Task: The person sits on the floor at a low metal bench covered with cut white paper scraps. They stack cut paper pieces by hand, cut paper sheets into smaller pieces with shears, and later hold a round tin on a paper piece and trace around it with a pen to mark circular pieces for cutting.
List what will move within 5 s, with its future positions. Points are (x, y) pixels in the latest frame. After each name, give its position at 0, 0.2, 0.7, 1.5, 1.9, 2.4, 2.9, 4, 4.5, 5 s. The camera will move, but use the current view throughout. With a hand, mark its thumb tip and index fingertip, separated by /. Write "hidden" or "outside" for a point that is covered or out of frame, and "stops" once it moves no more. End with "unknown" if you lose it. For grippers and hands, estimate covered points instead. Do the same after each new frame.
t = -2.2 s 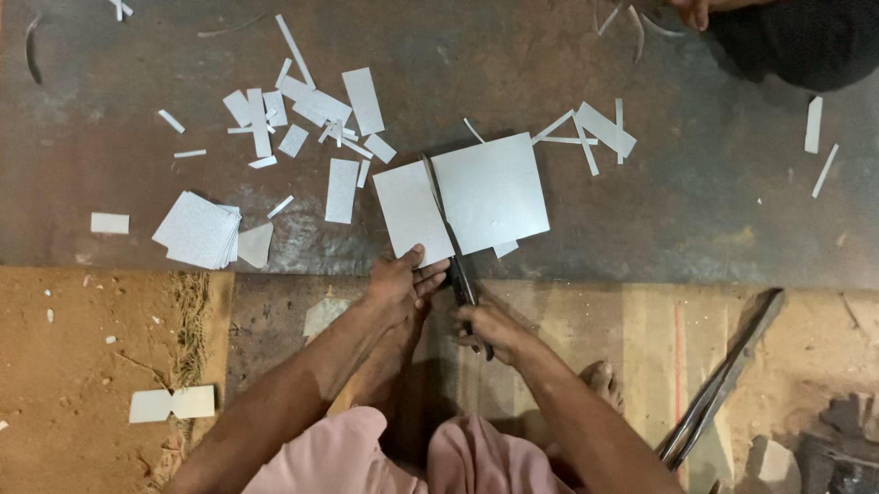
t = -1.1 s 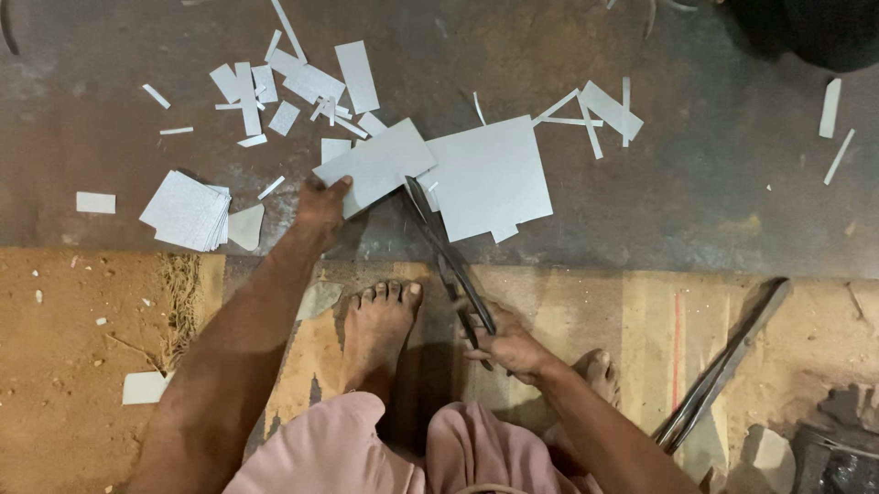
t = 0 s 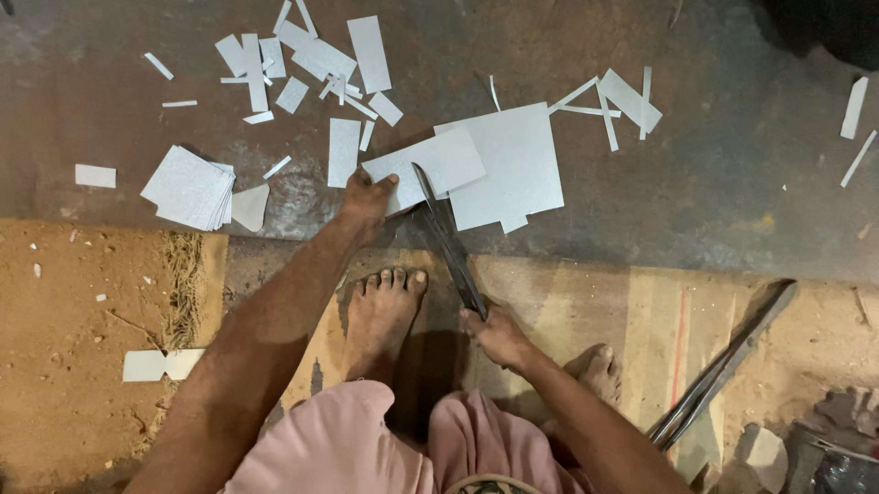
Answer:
long black metal shears: (452, 251) (454, 250) (458, 250) (453, 266) (453, 266) (453, 266) (436, 258) stops
square template card: hidden hidden hidden hidden (359, 165) (422, 200) hidden hidden hidden hidden
white cut card: (419, 172) (419, 171) (402, 194) (205, 183) (219, 182) stops
white cut card: hidden hidden (459, 173) (450, 171) (458, 172) (440, 198) (340, 144) (386, 188) (383, 191) (393, 204)
left hand: (395, 178)/(375, 177) (396, 172)/(380, 172) (405, 186)/(402, 186) (195, 167)/(179, 177) (329, 174)/(331, 171) (400, 199)/(392, 197) (312, 162)/(303, 131) (358, 202)/(355, 172) (358, 201)/(358, 175) (369, 213)/(370, 190)
right hand: (465, 312)/(468, 320) (468, 305)/(474, 309) (464, 301)/(467, 299) (446, 200)/(494, 153) (483, 186)/(482, 186) (461, 211)/(458, 206) (462, 318)/(491, 278) (469, 334)/(465, 325) (460, 313)/(466, 311) (460, 311)/(469, 318)

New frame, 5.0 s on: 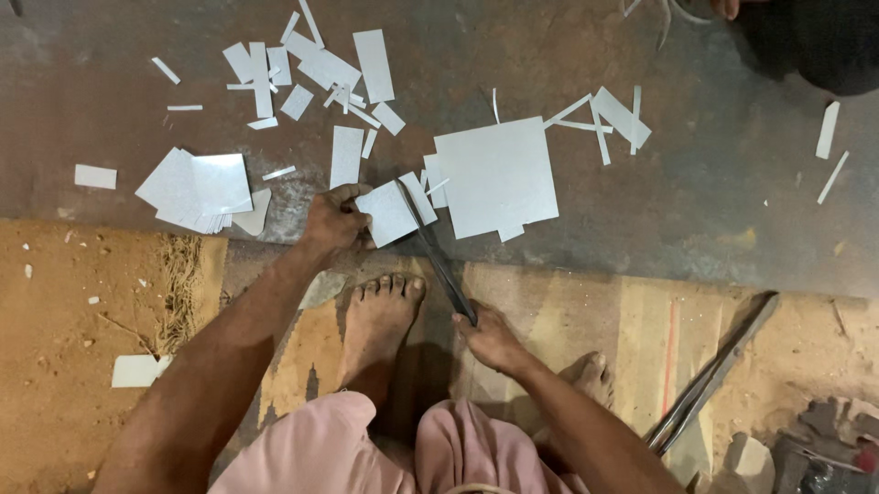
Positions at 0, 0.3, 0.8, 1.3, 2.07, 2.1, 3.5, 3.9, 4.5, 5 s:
large white sheet: (497, 177) (497, 177) (497, 175) (539, 140) (430, 216) (430, 214) (370, 143) (370, 145) (373, 146) (395, 163)
white cut card: (391, 210) (364, 206) (201, 181) (194, 182) stops
left hand: (369, 218)/(370, 196) (346, 208)/(346, 181) (168, 174)/(169, 173) (289, 179)/(289, 167) (368, 254)/(363, 250) (368, 253)/(362, 249) (359, 194)/(357, 192) (361, 198)/(355, 194) (362, 198)/(360, 198) (382, 212)/(376, 209)
right hand: (456, 316)/(465, 323) (460, 316)/(476, 304) (513, 209)/(576, 174) (576, 193)/(577, 190) (408, 280)/(414, 235) (407, 278)/(412, 235) (462, 339)/(455, 332) (446, 330)/(452, 331) (441, 320)/(443, 309) (443, 311)/(447, 312)

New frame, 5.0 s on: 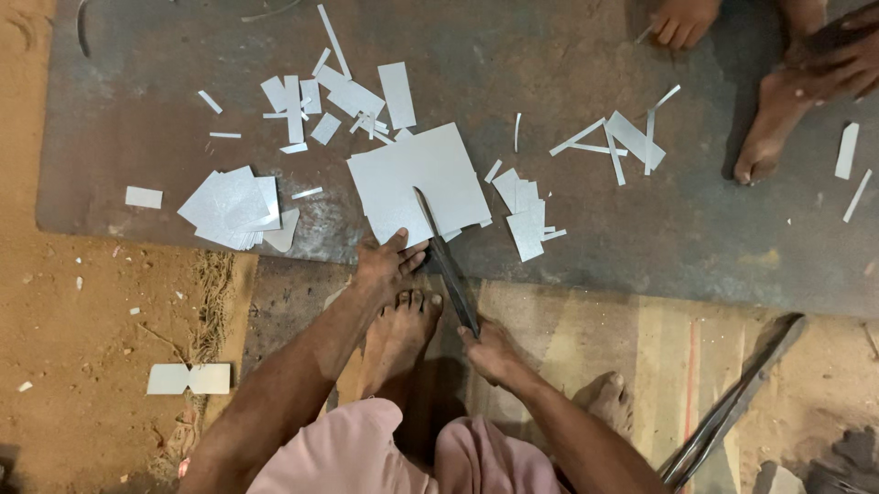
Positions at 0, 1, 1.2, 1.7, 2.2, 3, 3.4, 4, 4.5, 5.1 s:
long black metal shears: (450, 272) (457, 272) (463, 270) (458, 264) (484, 294) (466, 280) (459, 274) (465, 279) (458, 277) (462, 285)
large white sheet: (419, 187) (444, 194) (485, 209) stops
white cut card: hidden hidden (414, 216) (395, 209) (375, 168) (421, 199) (419, 199) (412, 228) (317, 197) (268, 203)
left hand: (404, 232)/(398, 228) (419, 242)/(425, 246) (425, 249)/(428, 251) (402, 247)/(390, 240) (355, 186)/(354, 182) (403, 213)/(389, 199) (403, 214)/(390, 201) (414, 226)/(408, 219) (310, 191)/(303, 184) (284, 187)/(283, 182)
right hand: (461, 327)/(464, 328) (465, 319)/(468, 298) (465, 321)/(473, 297) (465, 315)/(468, 316) (505, 347)/(509, 353) (492, 361)/(491, 324) (477, 341)/(479, 343) (483, 343)/(479, 337) (475, 290)/(501, 282) (490, 191)/(486, 192)

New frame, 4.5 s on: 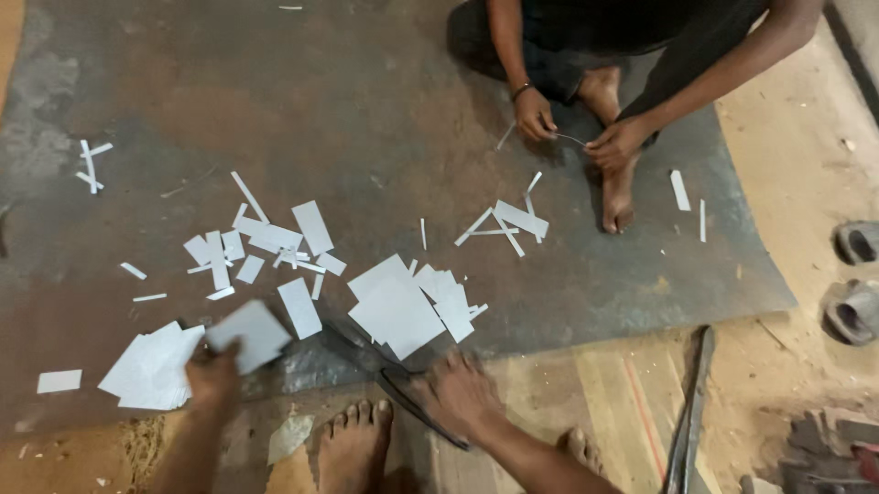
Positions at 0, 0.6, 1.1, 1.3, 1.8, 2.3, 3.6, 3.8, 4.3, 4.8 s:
square template card: hidden (228, 330) (372, 336) (358, 335) hidden hidden hidden hidden hidden hidden
white cut card: (249, 336) (201, 354) stops
white cut card: (386, 302) (387, 297) (389, 328) (378, 323) (286, 303) (320, 332) (326, 339) (328, 338) (331, 338) (341, 343)
left hand: (241, 332)/(233, 327) (213, 335)/(213, 330) (354, 340)/(355, 311) (337, 342)/(333, 318) (263, 325)/(256, 320) (299, 353)/(290, 328) (306, 353)/(302, 332) (307, 352)/(304, 331) (311, 353)/(306, 331) (324, 353)/(321, 331)
right hand: (418, 385)/(442, 371) (408, 291)/(407, 292) (415, 334)/(409, 333) (401, 353)/(407, 341) (442, 445)/(443, 431) (444, 458)/(433, 436) (442, 450)/(429, 416) (436, 449)/(424, 420) (426, 429)/(430, 424) (428, 422)/(433, 417)

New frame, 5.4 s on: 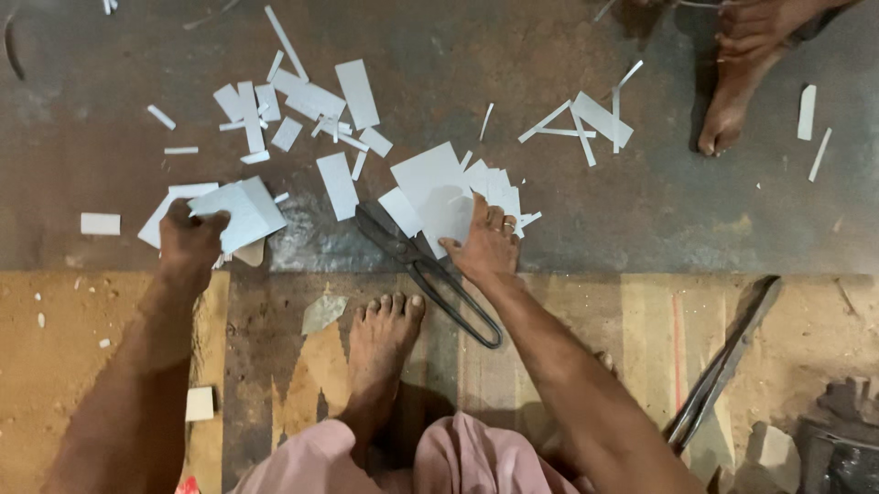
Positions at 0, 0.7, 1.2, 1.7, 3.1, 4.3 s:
large white sheet: (438, 196) (444, 218) (443, 258) (430, 264) (379, 185) (387, 188)
left hand: (233, 211)/(220, 207) (378, 190)/(376, 168) (394, 244)/(395, 234) (380, 267)/(377, 254) (339, 216)/(339, 210) (347, 223)/(346, 214)
right hand: (445, 246)/(479, 197) (471, 240)/(461, 232) (482, 251)/(477, 236) (409, 299)/(405, 253) (461, 328)/(466, 334) (455, 321)/(462, 317)

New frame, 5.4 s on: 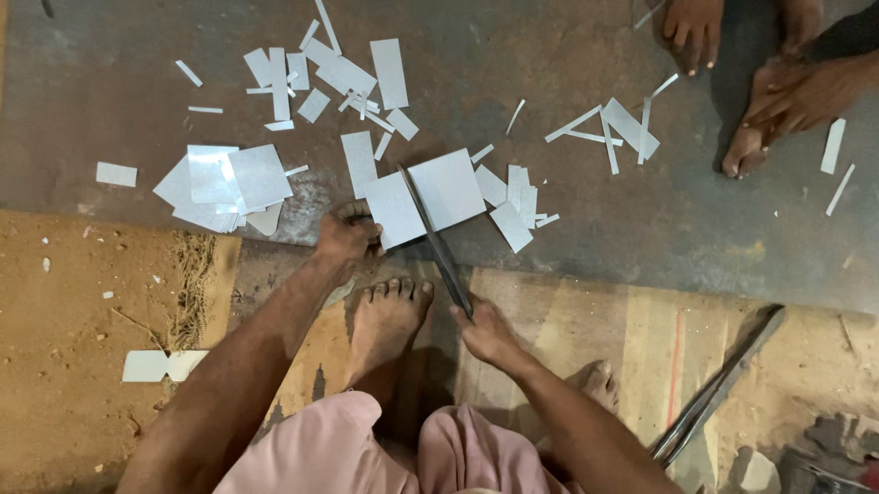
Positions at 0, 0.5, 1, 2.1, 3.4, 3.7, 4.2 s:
long black metal shears: (442, 257) (453, 276) (449, 267) (450, 284) (449, 268) stops
large white sheet: (448, 189) (449, 191) (449, 191) (449, 191) (501, 173) (515, 178) (455, 211)
square template card: hidden hidden hidden hidden (285, 169) (443, 193) hidden
white cut card: (393, 209) (371, 189) (388, 210) (393, 223) (235, 171) stops
left hand: (379, 226)/(378, 218) (347, 178)/(364, 162) (376, 199)/(395, 185) (372, 212)/(397, 199) (265, 158)/(267, 157) (426, 181)/(429, 175) (417, 209)/(425, 189)
right hand: (454, 307)/(459, 297) (485, 351)/(476, 327) (480, 347)/(466, 333) (474, 359)/(466, 346) (526, 188)/(526, 189) (540, 210)/(536, 206) (447, 252)/(465, 208)

